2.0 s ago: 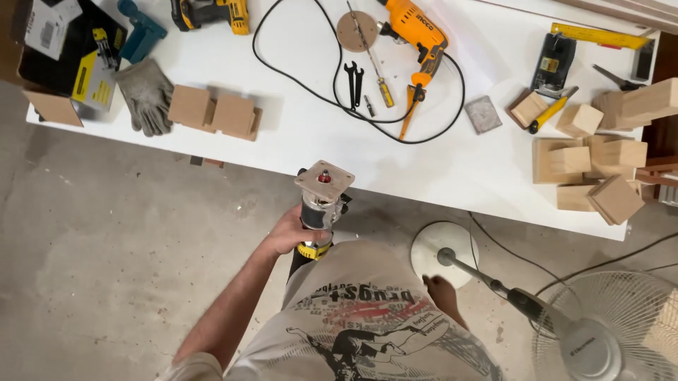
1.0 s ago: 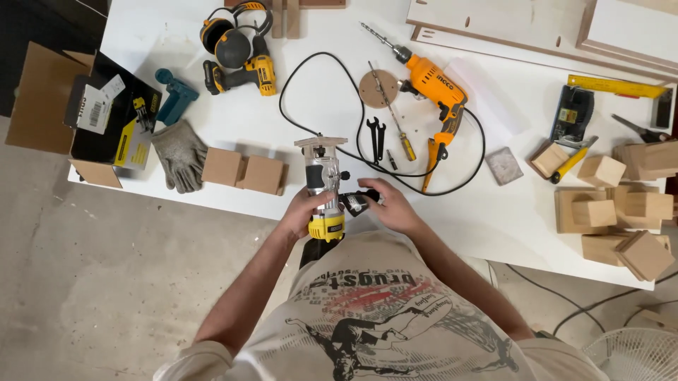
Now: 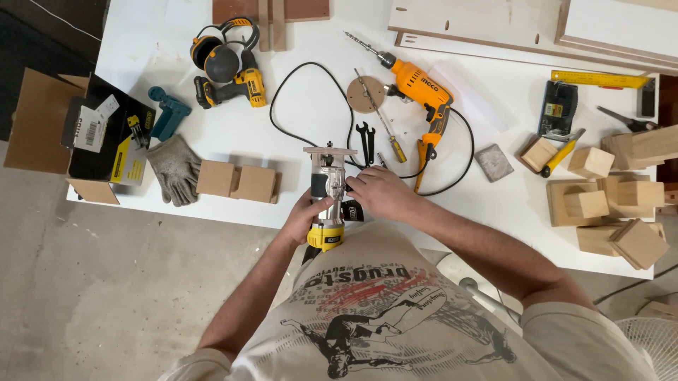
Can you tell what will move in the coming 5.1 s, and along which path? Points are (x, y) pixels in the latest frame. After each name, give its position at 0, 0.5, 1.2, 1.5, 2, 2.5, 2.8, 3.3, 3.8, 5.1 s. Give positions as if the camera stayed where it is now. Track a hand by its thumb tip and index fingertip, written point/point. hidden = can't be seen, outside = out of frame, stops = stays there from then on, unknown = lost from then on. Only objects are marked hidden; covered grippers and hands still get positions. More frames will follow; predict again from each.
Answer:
yellow and silver trim router: (326, 210) (329, 211) (333, 213) (331, 215) (336, 219) stops
clear router base with square plate: (328, 169) (335, 172) (343, 175) (340, 176) (347, 180) stops
left hand: (338, 198)/(335, 191) (337, 202)/(334, 194) (338, 207)/(335, 187) (338, 205)/(336, 185) (345, 210)/(347, 194) (349, 214)/(352, 194) (347, 212)/(350, 193) (348, 209)/(350, 188) (350, 213)/(354, 192) (347, 206)/(349, 188)
right hand: (347, 193)/(349, 182) (356, 198)/(362, 197) (355, 204)/(361, 200) (355, 204)/(356, 191) (357, 208)/(362, 200) (364, 200)/(361, 213) (357, 210)/(365, 205) (357, 207)/(363, 205) (362, 204)/(362, 212) (367, 190)/(363, 205)

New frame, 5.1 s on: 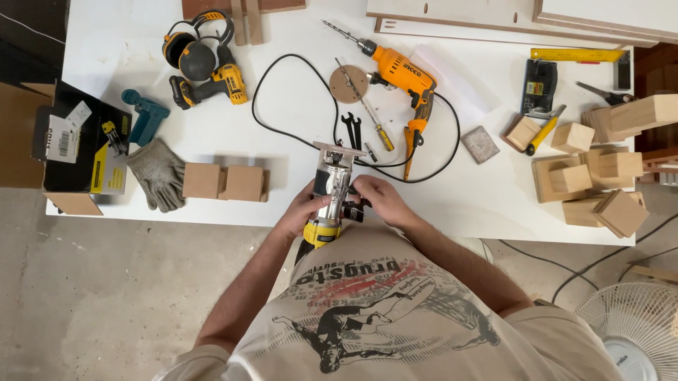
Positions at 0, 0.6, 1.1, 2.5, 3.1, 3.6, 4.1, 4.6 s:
yellow and silver trim router: (327, 206) (327, 207) (329, 213) (319, 119) (308, 169) (312, 180) (313, 169) (313, 174)
clear router base with square plate: (336, 167) (336, 167) (344, 171) (478, 179) stops
left hand: (336, 196)/(337, 178) (334, 197)/(337, 178) (339, 217)/(345, 186) (339, 94)/(332, 112) (324, 160)/(314, 148) (324, 171)/(330, 168) (316, 186)/(329, 172) (314, 182)/(329, 164)
right hand: (355, 180)/(352, 195) (350, 196)/(353, 186) (363, 175)/(348, 132) (339, 243)/(314, 190) (388, 220)/(395, 210) (328, 196)/(331, 191) (295, 196)/(305, 186) (313, 211)/(321, 194)

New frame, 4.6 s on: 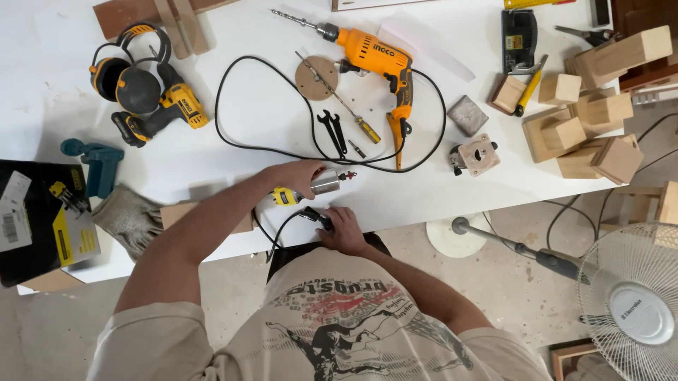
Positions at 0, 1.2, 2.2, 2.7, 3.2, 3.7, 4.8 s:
larger black wrench: (332, 133) (329, 125) (331, 121) (344, 138) (375, 158) (373, 171) (383, 168)
smaller black wrench: (340, 133) (336, 123) (338, 121) (356, 143) (353, 184) (328, 204) (349, 180)
left hand: (313, 201)/(322, 175) (302, 194)/(302, 185) (308, 189)/(308, 182) (352, 179)/(339, 154) (356, 186)/(360, 182) (319, 195)/(318, 200) (341, 179)/(337, 182)
right hand: (318, 229)/(322, 211) (340, 137)/(347, 128) (337, 136)/(344, 125) (345, 151)/(350, 153) (370, 147)/(369, 156) (361, 182)/(368, 175) (375, 176)/(371, 168)

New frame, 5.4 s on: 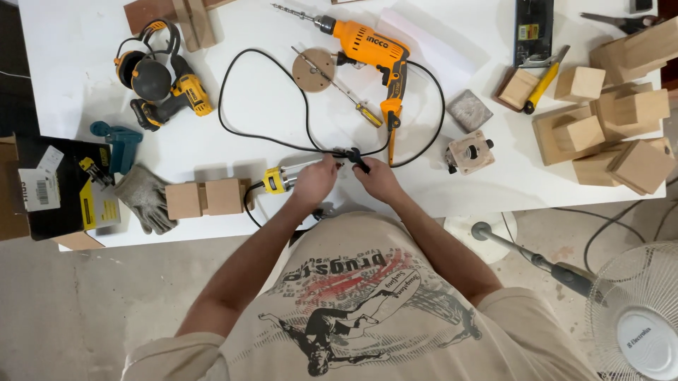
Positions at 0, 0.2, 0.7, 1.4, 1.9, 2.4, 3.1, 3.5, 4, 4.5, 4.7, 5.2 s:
yellow and silver trim router: (292, 176) (287, 173) (285, 176) (285, 176) (285, 177) (283, 176) stops
larger black wrench: (360, 163) (352, 157) (336, 161) (337, 160) (339, 151) (345, 171) (325, 169) (320, 164) (324, 169) (321, 170) (314, 166) (317, 161)
smaller black wrench: (338, 156) (330, 154) (325, 154) hidden hidden (321, 155) (320, 159) (318, 157) (318, 154) (313, 160) (310, 157) (314, 154)
left hand: (332, 169)/(327, 168) (322, 154)/(317, 154) (327, 160)/(321, 158) (333, 168)/(323, 166) (335, 166)/(323, 163) (329, 158)/(325, 145) (328, 159)/(327, 146) (326, 158)/(325, 145) (325, 146)/(323, 143) (320, 167)/(312, 130) (322, 177)/(301, 132) (332, 175)/(318, 138)
right hand: (356, 167)/(359, 172) (344, 169)/(345, 160) (330, 168)/(331, 162) (332, 168)/(332, 163) (336, 157)/(338, 154) (353, 176)/(356, 176) (330, 169)/(332, 172) (322, 158)/(324, 153) (337, 188)/(333, 181) (316, 173)/(320, 168) (300, 174)/(303, 140) (303, 186)/(305, 128)

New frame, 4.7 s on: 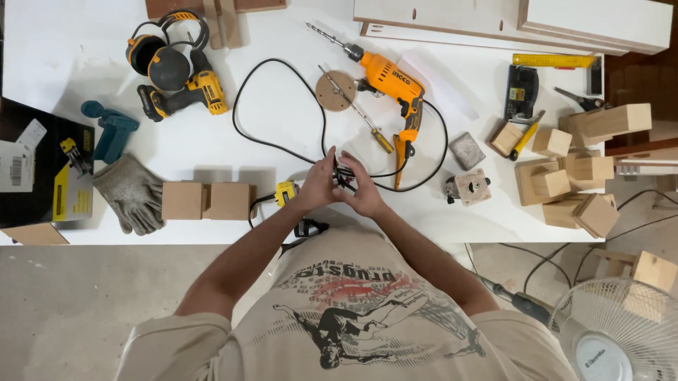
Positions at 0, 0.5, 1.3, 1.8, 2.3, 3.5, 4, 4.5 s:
larger black wrench: (347, 182) (347, 178) (348, 181) (346, 173) (345, 174) (342, 166) (336, 166) (332, 167)
smaller black wrench: (338, 173) (338, 170) (339, 177) (337, 168) (334, 158) (331, 158) (329, 171) (329, 173)
left hand: (345, 194)/(333, 148) (354, 193)/(343, 156) (353, 197)/(339, 164) (352, 189)/(340, 154) (338, 161)/(334, 151) (337, 163)/(333, 154) (344, 177)/(334, 164) (342, 180)/(333, 158)
right hand: (333, 188)/(340, 156) (331, 200)/(340, 145) (340, 195)/(334, 155) (333, 187)/(339, 142) (347, 180)/(345, 176) (338, 161)/(344, 171) (328, 153)/(326, 149) (333, 148)/(328, 152)

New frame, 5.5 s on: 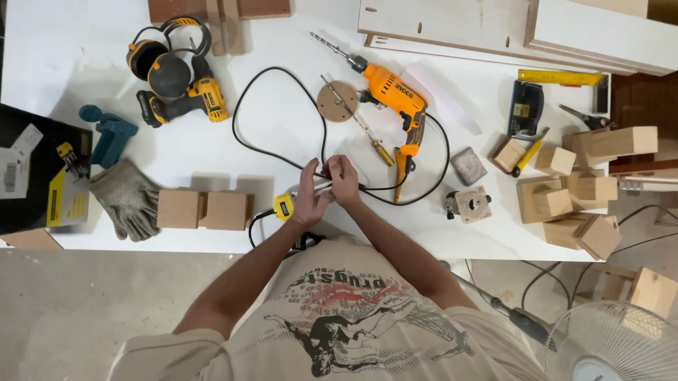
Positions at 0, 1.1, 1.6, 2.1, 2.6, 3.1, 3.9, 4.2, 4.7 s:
larger black wrench: (331, 173) (334, 175) (342, 182) (358, 179) (357, 173) (346, 165) (337, 175) (336, 174) (331, 176)
smaller black wrench: hidden hidden (332, 170) (349, 206) (342, 202) (342, 204) (341, 202) (341, 198) hidden
left hand: (328, 190)/(317, 162) (325, 169)/(325, 151) (337, 169)/(335, 160) (350, 205)/(351, 199) (343, 200)/(340, 197) (342, 200)/(341, 197) (341, 199)/(340, 195) (340, 197)/(339, 193) (336, 195)/(331, 190)
right hand: (332, 160)/(327, 165) (339, 154)/(328, 156) (340, 174)/(349, 181) (348, 156)/(358, 178) (343, 157)/(359, 178) (337, 166)/(343, 172) (328, 161)/(338, 170) (325, 159)/(336, 172) (312, 188)/(325, 154)

